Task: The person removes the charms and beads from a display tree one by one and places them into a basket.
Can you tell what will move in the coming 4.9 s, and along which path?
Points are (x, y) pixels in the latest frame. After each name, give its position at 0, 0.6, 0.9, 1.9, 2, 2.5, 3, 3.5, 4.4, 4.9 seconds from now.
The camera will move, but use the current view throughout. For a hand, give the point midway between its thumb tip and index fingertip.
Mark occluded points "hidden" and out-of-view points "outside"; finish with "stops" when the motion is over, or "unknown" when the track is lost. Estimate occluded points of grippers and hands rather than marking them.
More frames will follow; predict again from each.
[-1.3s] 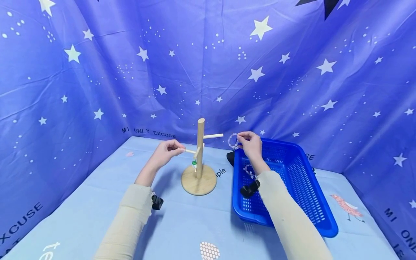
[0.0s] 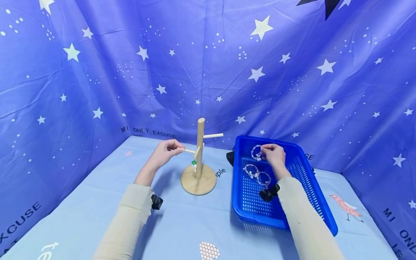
pale beaded bracelet: (258, 152) (259, 161) (259, 163) (261, 168) stops
left hand: (186, 149) (186, 150) (186, 149) (186, 149) (186, 149) (184, 150) (184, 156) (195, 163) (189, 153) (186, 154)
right hand: (265, 148) (267, 156) (268, 160) (274, 161) (274, 159) (266, 152) (239, 155) (211, 163) (201, 161) (201, 160)

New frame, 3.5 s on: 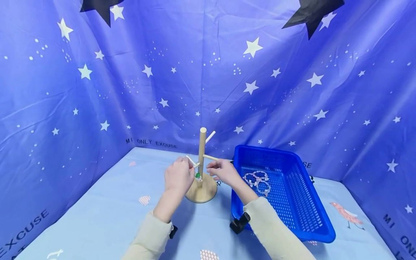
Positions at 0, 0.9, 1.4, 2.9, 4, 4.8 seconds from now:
green and white charm keychain: (198, 176) (194, 173) (196, 173) (196, 186) (240, 179) (274, 181)
left hand: (195, 170) (189, 161) (187, 162) stops
right hand: (210, 169) (201, 168) (201, 167) (204, 178) (256, 169) (280, 174)

